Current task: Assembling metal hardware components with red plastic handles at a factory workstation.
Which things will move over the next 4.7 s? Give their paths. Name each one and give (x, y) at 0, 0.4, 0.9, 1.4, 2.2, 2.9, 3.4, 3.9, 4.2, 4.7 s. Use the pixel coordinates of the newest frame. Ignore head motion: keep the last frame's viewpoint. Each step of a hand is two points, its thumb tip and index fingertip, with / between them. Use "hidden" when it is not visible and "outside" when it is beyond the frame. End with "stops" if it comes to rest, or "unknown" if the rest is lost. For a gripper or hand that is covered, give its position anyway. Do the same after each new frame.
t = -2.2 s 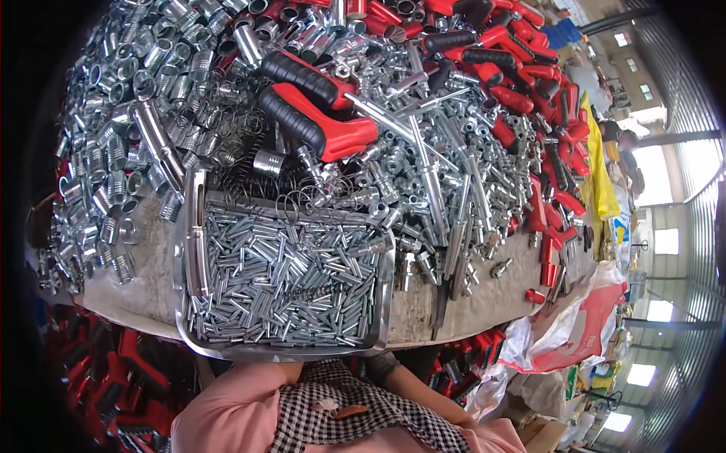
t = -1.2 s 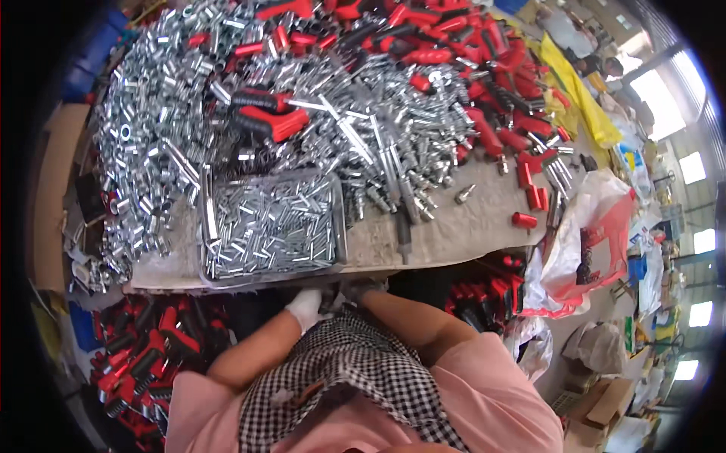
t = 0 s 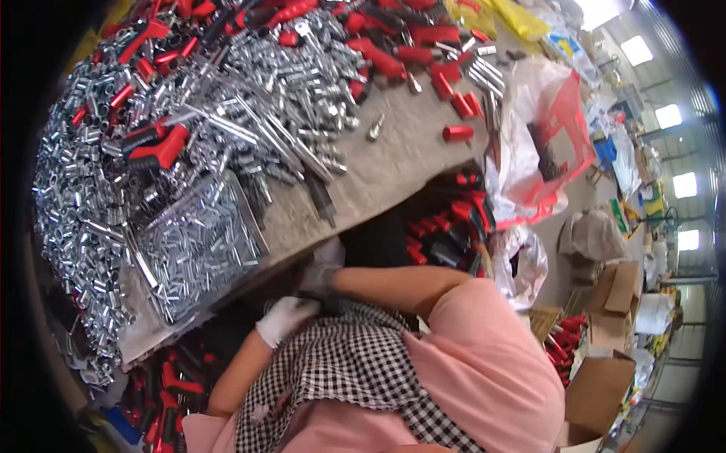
red-handled metal spray gun: hidden (338, 296) (430, 264) hidden hidden hidden hidden hidden hidden hidden
slim metal valve rod: hidden hidden hidden hidden hidden (365, 216) (337, 232) (305, 282) (316, 283) (298, 277)
left hand: (310, 304)/(312, 302) (253, 265)/(259, 277) (300, 280)/(314, 257) (334, 298)/(332, 292) (328, 310)/(323, 299) (112, 159)/(114, 143) (112, 154)/(114, 149) (105, 164)/(105, 156) (113, 161)/(108, 159) (84, 173)/(76, 154)
right hand: (302, 296)/(294, 287) (372, 307)/(350, 285) (492, 287)/(480, 255) (402, 241)/(404, 229) (312, 168)/(337, 150) (396, 179)/(367, 159) (341, 262)/(325, 231) (319, 313)/(305, 284) (323, 314)/(304, 276) (310, 307)/(295, 274)

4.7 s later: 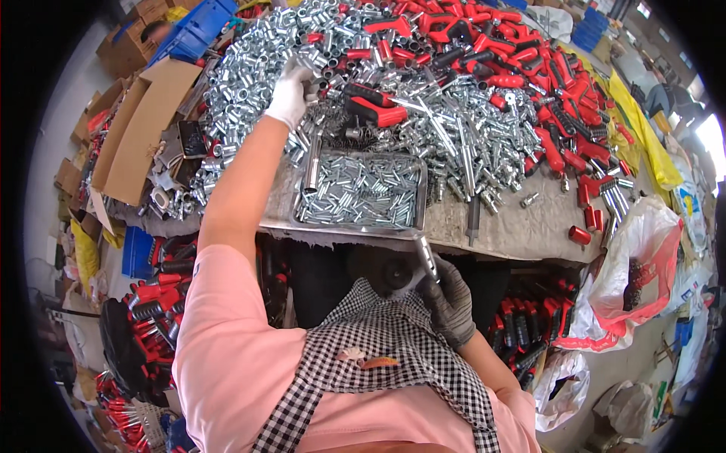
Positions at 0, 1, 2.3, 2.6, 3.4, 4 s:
slim metal valve rod: (429, 260) (503, 232) (430, 172) (420, 180) (397, 191) (378, 228)
short metal bushing: hidden hidden (374, 205) (376, 204) (380, 187) hidden
left hand: (309, 75)/(307, 58) (375, 166)/(369, 143) (345, 164)/(366, 183) (330, 155)/(354, 173) (329, 158)/(343, 171) (330, 162)/(346, 179)
right hand: (423, 285)/(426, 258) (502, 237)/(481, 226) (418, 180)/(418, 178) (416, 185)/(406, 189) (409, 197)/(406, 180) (392, 217)/(389, 213)

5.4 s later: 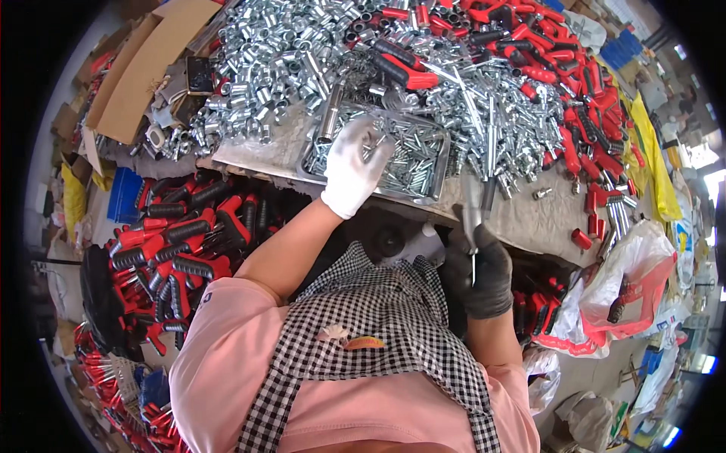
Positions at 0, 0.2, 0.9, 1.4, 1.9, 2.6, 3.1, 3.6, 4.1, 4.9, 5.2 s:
slim metal valve rod: (472, 221) (460, 219) (406, 248) (425, 247) (440, 246) (440, 248) (439, 248) (476, 194) (492, 189) (501, 196) (482, 189)
left hand: (387, 149)/(377, 138) (380, 144)/(370, 127) (390, 243)/(394, 229) (391, 193)/(398, 177) (391, 159)/(398, 145) (412, 250)/(427, 230) (425, 259)/(440, 239) (482, 203)/(491, 149) (487, 192)/(492, 175) (507, 194)/(516, 180) (539, 178)/(542, 164)
right hand: (491, 221)/(463, 211) (465, 241)/(443, 216) (423, 282)/(422, 249) (436, 279)/(436, 252) (448, 269)/(455, 252) (441, 266)/(452, 249) (425, 265)/(441, 227) (475, 218)/(484, 200) (491, 207)/(493, 192) (485, 202)/(486, 186) (482, 205)/(482, 189)

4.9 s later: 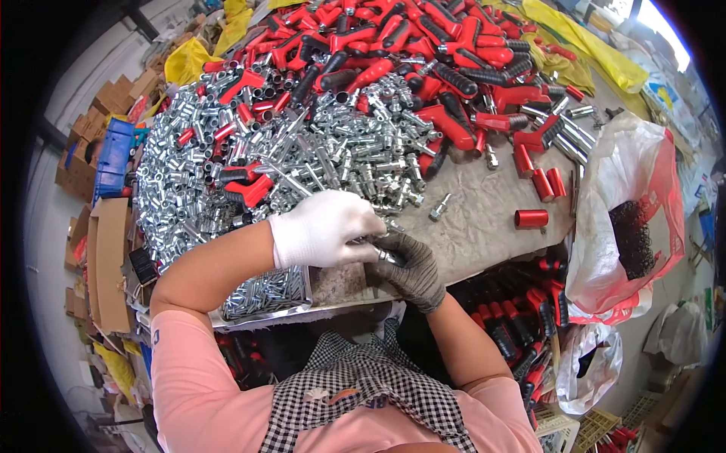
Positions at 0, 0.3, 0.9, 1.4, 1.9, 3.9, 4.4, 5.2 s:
slim metal valve rod: (380, 254) (364, 254) (357, 261) (361, 268) (365, 275) (361, 283) (342, 353) hidden
wide chrome barrel tube: hidden hidden hidden hidden hidden (261, 307) (260, 335) (318, 365)
left hand: (372, 257)/(379, 231) (411, 204)/(412, 182) (427, 127)/(421, 100) (370, 70)/(360, 52) (298, 68)/(282, 71) (259, 307)/(272, 293) (251, 340)/(228, 301) (308, 375)/(304, 361)
right hand: (370, 268)/(371, 244) (368, 273)/(368, 251) (366, 280)/(368, 258) (374, 286)/(376, 267) (375, 292)/(378, 268) (368, 307)/(377, 288) (355, 376)/(357, 355) (331, 385)/(331, 358)

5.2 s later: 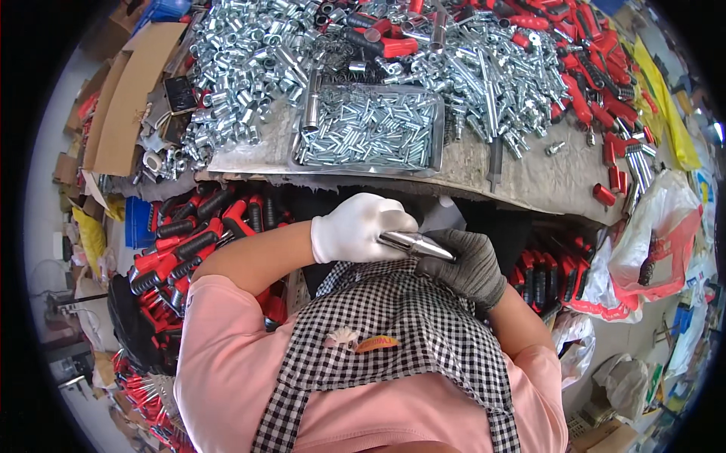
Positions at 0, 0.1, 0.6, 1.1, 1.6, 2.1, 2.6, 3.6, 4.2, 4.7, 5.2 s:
wide chrome barrel tube: (415, 245) (429, 237) (437, 234) (430, 237) (424, 248) (426, 261) (430, 264) (418, 259) (423, 258) (427, 235) (425, 233)
small metal pin: hidden hidden hidden hidden (410, 225) (420, 245) hidden hidden hidden hidden hidden
left hand: (399, 253)/(408, 235) (398, 223)/(412, 205) (390, 133)/(395, 128) (385, 131)/(393, 125) (423, 204)/(410, 221) (430, 225)/(419, 237) (412, 268)/(404, 259) (402, 266)/(416, 245) (407, 239)/(416, 225) (388, 150)/(381, 146) (370, 138)/(376, 134)
right hand: (420, 271)/(423, 242) (432, 264)/(437, 239) (443, 264)/(452, 243) (439, 266)/(439, 248) (424, 278)/(431, 250) (419, 281)/(428, 251) (419, 277)/(429, 252) (433, 283)/(439, 244) (429, 284)/(435, 250) (438, 275)/(447, 243) unknown

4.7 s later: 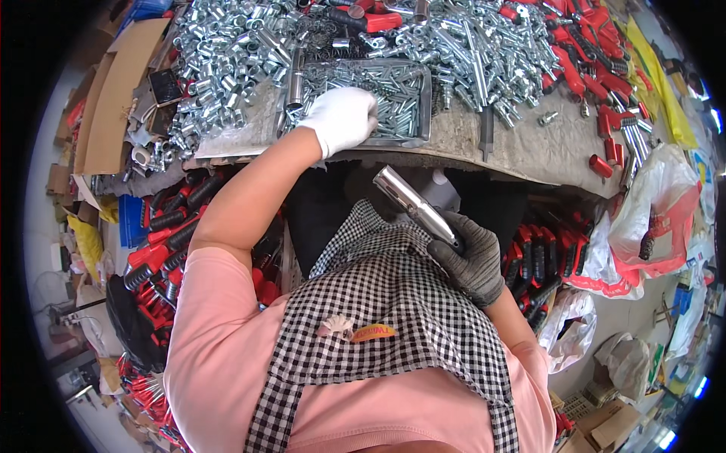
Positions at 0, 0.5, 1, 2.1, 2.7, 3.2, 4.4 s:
wide chrome barrel tube: (416, 206) (415, 205) (413, 204) (406, 208) (406, 210) (406, 214) (400, 212)
left hand: (372, 124)/(365, 121) (352, 113)/(359, 109) (385, 116)/(382, 114) (374, 100)/(368, 102) (377, 104)/(369, 103) (372, 86)/(375, 81) (364, 114)/(367, 112)

